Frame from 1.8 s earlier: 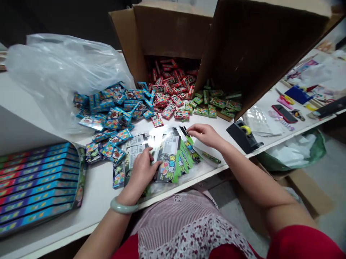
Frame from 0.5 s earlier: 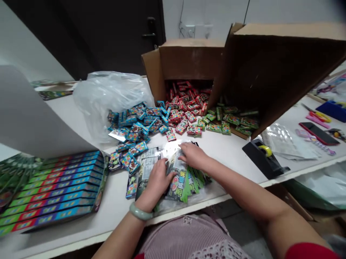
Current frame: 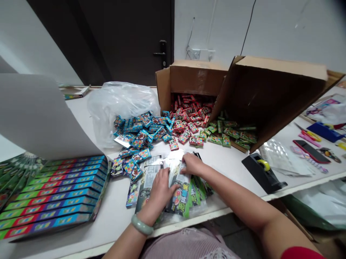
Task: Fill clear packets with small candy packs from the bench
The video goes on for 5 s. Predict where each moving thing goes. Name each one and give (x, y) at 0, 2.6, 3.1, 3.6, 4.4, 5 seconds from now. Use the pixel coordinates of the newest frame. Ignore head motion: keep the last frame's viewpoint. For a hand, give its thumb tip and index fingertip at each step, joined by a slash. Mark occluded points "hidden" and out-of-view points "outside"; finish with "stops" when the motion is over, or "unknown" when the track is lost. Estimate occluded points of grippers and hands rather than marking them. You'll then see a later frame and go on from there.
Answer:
clear packet with black and green print: (176, 187) hidden (172, 174) (175, 200) (176, 222) (172, 223)

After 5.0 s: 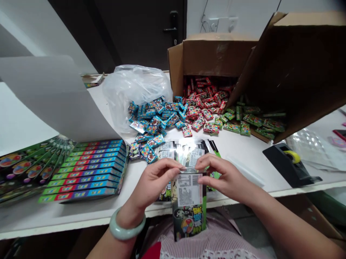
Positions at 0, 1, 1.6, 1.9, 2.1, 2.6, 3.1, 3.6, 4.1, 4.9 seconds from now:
clear packet with black and green print: (189, 205) (192, 197) (185, 190) (186, 188) (184, 186) (186, 180) (187, 180) (190, 190) (185, 195) (168, 163)
left hand: (180, 168)/(183, 170) (182, 167)/(180, 165) (176, 163)/(170, 159) (176, 162)/(172, 158) (175, 160)/(171, 158) (176, 160)/(171, 156) (178, 158)/(174, 156) (184, 163)/(184, 163) (185, 165)/(180, 164) (154, 143)/(150, 142)
right hand: (199, 177)/(198, 174) (198, 169)/(195, 163) (238, 168)/(237, 159) (245, 156)/(243, 152) (248, 151)/(244, 148) (245, 147)/(244, 143) (248, 144)/(246, 146) (199, 157)/(200, 160) (183, 159)/(187, 162) (225, 126)/(221, 125)

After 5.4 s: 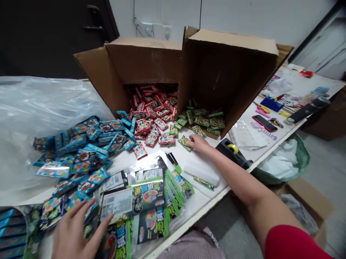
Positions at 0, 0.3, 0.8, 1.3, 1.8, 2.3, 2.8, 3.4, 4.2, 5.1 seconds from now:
clear packet with black and green print: (132, 201) (139, 197) (133, 189) (129, 199) (131, 205) (132, 205) (126, 203) (133, 199) (109, 202) (128, 201)
green candy pack: (186, 142) (189, 143) (188, 145) (156, 182) (159, 191) (156, 187) hidden hidden hidden hidden
red candy pack: (167, 140) (167, 140) (167, 140) (167, 140) (167, 140) (167, 140) (167, 140) (167, 140) (169, 141) (159, 177)
left hand: (111, 214)/(102, 197) (138, 209)/(145, 181) (134, 203)/(124, 175) (128, 216)/(118, 184) (130, 227)/(122, 188) (131, 227)/(125, 189) (129, 217)/(117, 188) (135, 213)/(123, 185) (116, 218)/(99, 189) (126, 222)/(114, 190)
right hand: (186, 145)/(189, 141) (190, 142)/(188, 140) (187, 151)/(191, 140) (167, 190)/(145, 180) (171, 195)/(145, 187) (166, 193)/(143, 186) (146, 185)/(138, 177) (149, 177)/(144, 166) (174, 147)/(175, 143) (168, 188)/(150, 169)

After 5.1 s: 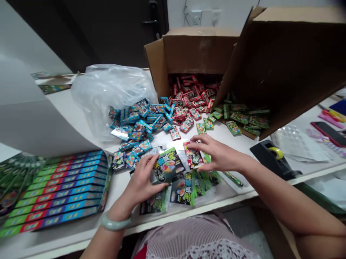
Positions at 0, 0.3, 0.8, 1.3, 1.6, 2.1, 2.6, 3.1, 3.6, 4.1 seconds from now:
clear packet with black and green print: (166, 167) (163, 171) (165, 179) (160, 184) (79, 211) (75, 211) (85, 205) (110, 185) (142, 181) (150, 181)
red candy pack: (193, 155) (184, 161) (184, 174) hidden hidden hidden hidden hidden hidden hidden
purple candy pack: hidden hidden hidden hidden (136, 191) (136, 191) (138, 189) (161, 170) (168, 152) (172, 172)
left hand: (163, 182)/(158, 155) (163, 189)/(157, 158) (163, 197)/(158, 163) (159, 207)/(151, 170) (80, 235)/(81, 196) (75, 237)/(74, 195) (90, 232)/(83, 193) (121, 203)/(104, 178) (143, 197)/(130, 170) (149, 200)/(140, 170)
right hand: (200, 166)/(188, 146) (191, 172)/(175, 156) (189, 186)/(175, 166) (175, 161)/(171, 156) (146, 179)/(143, 182) (150, 192)/(150, 191) (139, 200)/(131, 180) (164, 184)/(159, 173) (171, 168)/(163, 147) (183, 175)/(161, 163)

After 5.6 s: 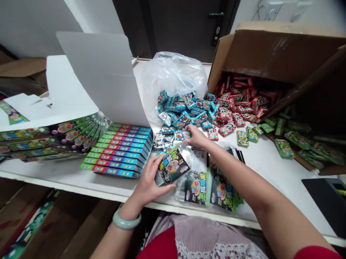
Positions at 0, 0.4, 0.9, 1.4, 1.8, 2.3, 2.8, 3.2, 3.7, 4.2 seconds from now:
clear packet with black and green print: (172, 167) (175, 163) (184, 164) (187, 167) (200, 171) (200, 168) (210, 196) (206, 207) (209, 206) (213, 202)
blue candy pack: (182, 135) (204, 159) (212, 160) (219, 162) (226, 170) hidden hidden hidden hidden hidden
left hand: (173, 183)/(165, 156) (176, 178)/(169, 152) (183, 178)/(179, 152) (185, 180)/(183, 153) (195, 187)/(197, 157) (200, 184)/(194, 157) (203, 189)/(198, 163) (202, 172)/(199, 164) (208, 172)/(204, 175) (205, 173)/(206, 176)
right hand: (182, 144)/(184, 132) (204, 157)/(199, 147) (204, 154)/(207, 145) (227, 173)/(214, 152) (229, 183)/(215, 156) (216, 174)/(213, 159) (224, 176)/(220, 168) (223, 177)/(222, 167) (216, 174)/(220, 178) (224, 182)/(222, 178)

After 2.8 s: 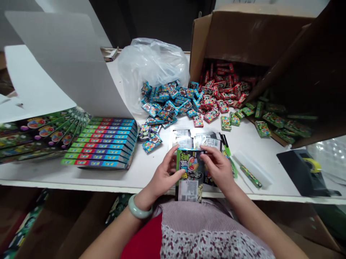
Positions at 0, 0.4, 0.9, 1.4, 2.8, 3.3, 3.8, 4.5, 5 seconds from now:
clear packet with black and green print: (189, 175) (185, 185) (185, 183) (189, 179) hidden hidden (192, 174) (188, 178) (187, 177)
left hand: (183, 170)/(177, 148) (179, 154)/(178, 148) (184, 153)/(181, 156) (182, 154)/(184, 157) unknown
right hand: (201, 156)/(199, 149) (200, 157)/(201, 149) (192, 154)/(196, 158) (200, 160)/(198, 157) (263, 147)/(257, 143) (260, 139)/(261, 140) (271, 136)/(269, 143) (188, 150)/(194, 154) (188, 154)/(190, 153)

